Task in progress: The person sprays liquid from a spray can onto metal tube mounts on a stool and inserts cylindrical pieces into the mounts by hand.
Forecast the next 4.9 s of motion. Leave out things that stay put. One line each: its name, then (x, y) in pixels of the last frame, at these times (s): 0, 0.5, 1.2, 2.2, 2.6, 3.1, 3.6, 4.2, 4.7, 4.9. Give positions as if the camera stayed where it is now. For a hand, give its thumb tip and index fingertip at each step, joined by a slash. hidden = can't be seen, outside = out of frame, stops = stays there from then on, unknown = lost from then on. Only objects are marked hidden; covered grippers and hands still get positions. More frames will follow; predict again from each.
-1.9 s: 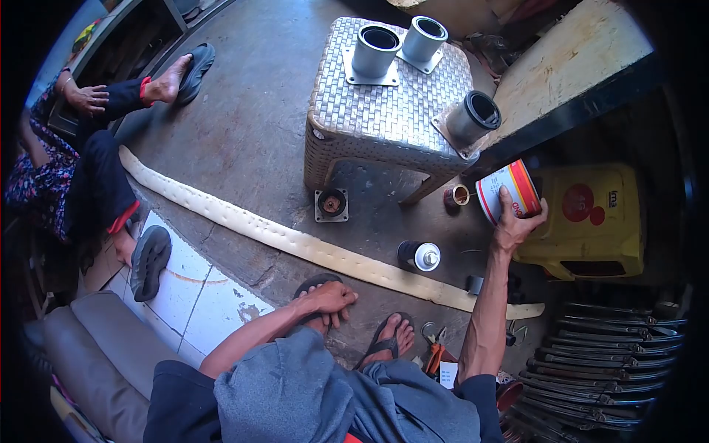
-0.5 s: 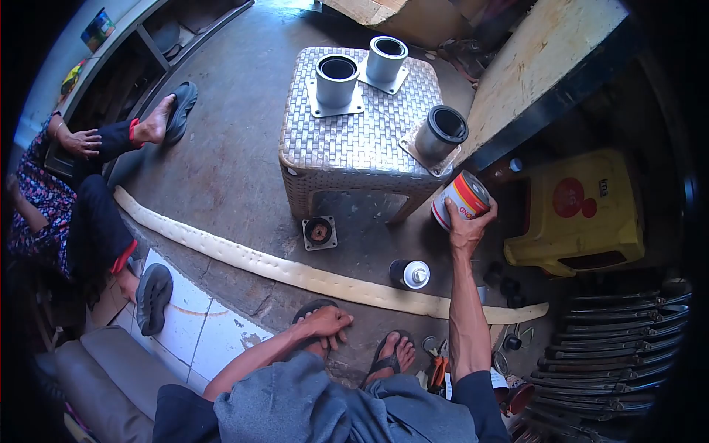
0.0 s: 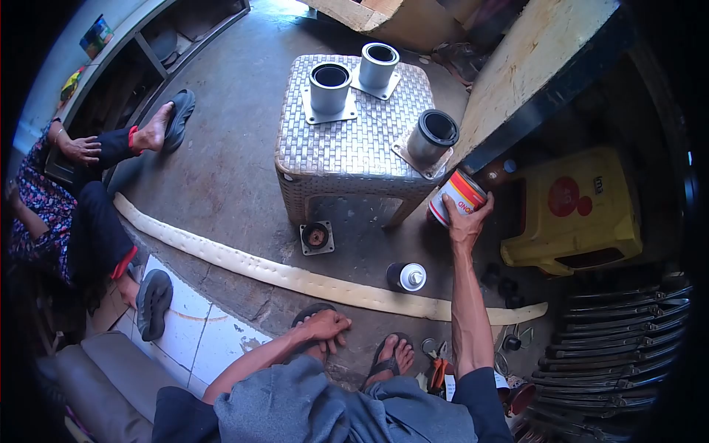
left hand: (349, 321)/(347, 329) (348, 321)/(347, 329) (431, 233)/(424, 199) (437, 213)/(433, 193) (434, 216)/(430, 198) (435, 213)/(430, 194) (431, 217)/(427, 198) (433, 217)/(432, 195) (373, 268)/(376, 258) (363, 289)/(366, 277)

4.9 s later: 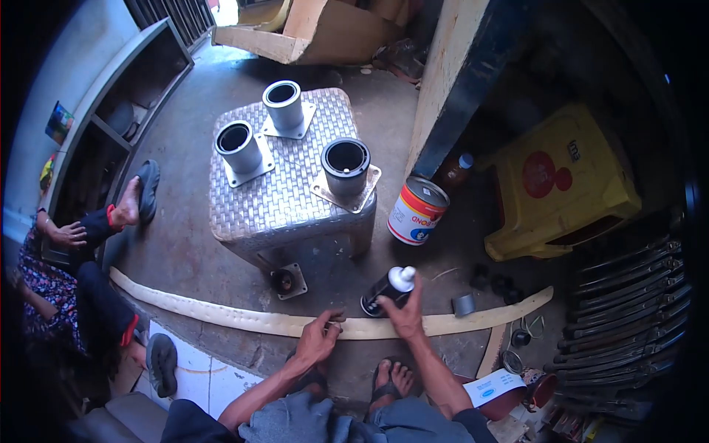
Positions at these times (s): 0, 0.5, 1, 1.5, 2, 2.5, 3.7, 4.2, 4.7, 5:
black spray can with white top: (389, 291) (447, 335) (465, 321) (469, 246) (421, 249) (352, 299) (336, 293) (437, 261) (428, 259) (356, 301)
metal tube mount with square flange: (346, 172) (346, 172) (346, 172) (346, 172) (346, 172) (349, 174) (347, 175) (347, 178) (341, 180) (342, 186)
left hand: (337, 325)/(339, 312) outside outside outside outside (299, 167)/(340, 168) (299, 147)/(344, 154) (306, 170)/(346, 163) (345, 152)/(317, 155) (375, 154)/(309, 165)
right hand: (381, 299)/(411, 270) (461, 344)/(478, 271) (468, 322)/(498, 266) (451, 231)/(495, 187) (400, 248)/(434, 199) (333, 310)/(348, 258) (313, 304)/(332, 254) (415, 247)/(464, 206) (401, 250)/(446, 206) (334, 309)/(358, 254)

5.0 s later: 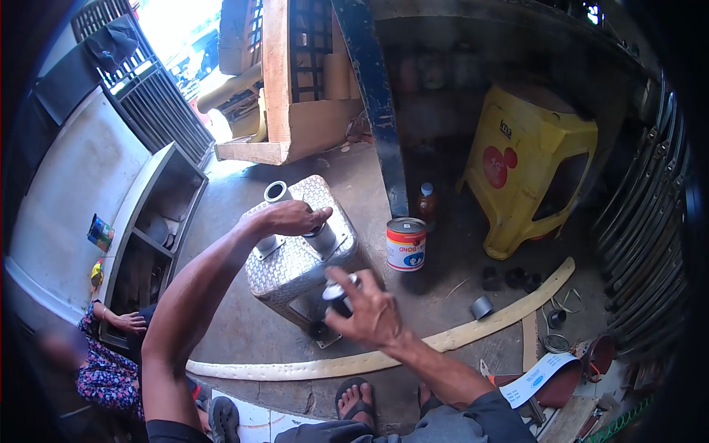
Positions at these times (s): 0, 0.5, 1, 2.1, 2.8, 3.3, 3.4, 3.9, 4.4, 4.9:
black spray can with white top: (341, 301) (383, 272) (388, 263) (338, 292) (398, 265) (398, 268) (400, 264) (389, 270) (355, 295) (336, 315)
metal tube mount with square flange: (322, 237) (326, 236) (325, 234) (325, 234) (338, 234) (334, 233) stops
left hand: (332, 210)/(301, 231) (335, 201)/(303, 232) (296, 172)/(282, 198) (321, 181)/(297, 202) (345, 196)/(316, 230) (324, 222)/(323, 221) (330, 225)/(330, 225) (347, 199)/(308, 228) (340, 218)/(305, 237) (341, 204)/(306, 228)
right hand: (330, 312)/(331, 269) (369, 273)/(383, 232) (370, 262)/(395, 224) (326, 304)/(332, 263) (382, 263)/(406, 227) (381, 265)/(405, 232) (387, 259)/(413, 227) (375, 268)/(399, 233) (345, 304)/(356, 264) (325, 327)/(329, 288)

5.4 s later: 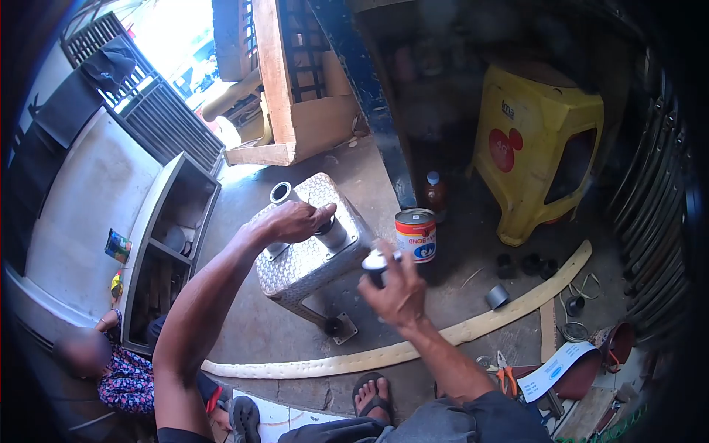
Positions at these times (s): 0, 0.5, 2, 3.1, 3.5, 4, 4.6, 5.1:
black spray can with white top: (379, 274) (407, 251) (398, 262) (364, 270) (346, 292) (355, 302) (336, 313) (358, 302)
left hand: (336, 206)/(305, 232) (344, 213)/(313, 234) (344, 209)/(321, 235) (307, 166)/(310, 198) (318, 176)/(313, 208) (330, 205)/(311, 226) (316, 187)/(313, 218) (337, 206)/(316, 236)
right hand: (366, 279)/(377, 240) (395, 246)/(418, 212) (385, 261)/(405, 223) (349, 274)/(358, 234) (337, 307)/(337, 262) (347, 315)/(346, 273) (327, 329)/(323, 289) (348, 315)/(348, 274)

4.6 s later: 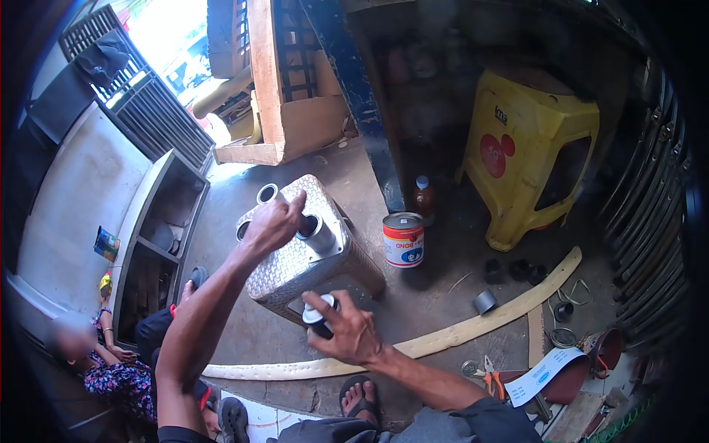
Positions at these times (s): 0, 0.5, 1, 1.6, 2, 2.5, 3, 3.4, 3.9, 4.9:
black spray can with white top: (321, 319) (343, 308) (360, 283) (384, 268) (348, 302) (344, 310) (355, 306) (372, 281) (385, 268) (391, 250)
metal tube mount with square flange: (318, 235) (319, 240) (317, 240) (322, 239) (320, 239) (317, 246) (313, 243) (315, 249) stops
left hand: (302, 191)/(299, 222) (323, 211)/(302, 240) (318, 207)/(297, 239) (323, 215)/(304, 241) (319, 205)/(304, 236) (319, 216)/(298, 248) (307, 208)/(299, 240) (318, 225)/(299, 243) (311, 216)/(301, 241) (313, 225)/(299, 244)
right hand: (313, 334)/(308, 295) (334, 321)/(333, 280) (350, 291)/(353, 251) (368, 268)/(389, 228) (337, 311)/(338, 273) (338, 318)/(338, 279) (342, 316)/(342, 274) (356, 284)/(369, 238) (369, 264)/(389, 221) (373, 241)/(395, 199)

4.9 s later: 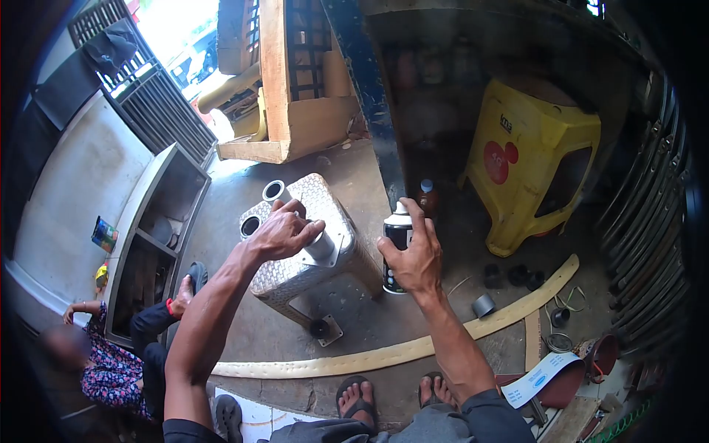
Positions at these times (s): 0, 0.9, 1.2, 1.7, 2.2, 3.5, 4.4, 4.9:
black spray can with white top: (398, 249) (387, 265) (311, 321) (394, 269) (319, 303) (407, 300) (409, 311) (408, 312)
metal tube mount with square flange: (320, 246) (316, 239) (316, 238) (319, 242) (315, 237) (315, 237) (312, 236) (306, 232)
left hand: (322, 221)/(305, 240) (319, 205)/(302, 231) (315, 201)/(302, 228) (330, 195)/(309, 234) (302, 185)/(288, 209) (320, 281)/(335, 275) (311, 267)/(327, 264) (304, 262)/(319, 260)
right hand: (381, 240)/(404, 199) (374, 260)/(396, 221) (302, 336)/(293, 300) (380, 264)/(406, 227) (308, 314)/(306, 275) (395, 294)/(416, 257) (396, 306)/(416, 269) (393, 307)/(414, 270)

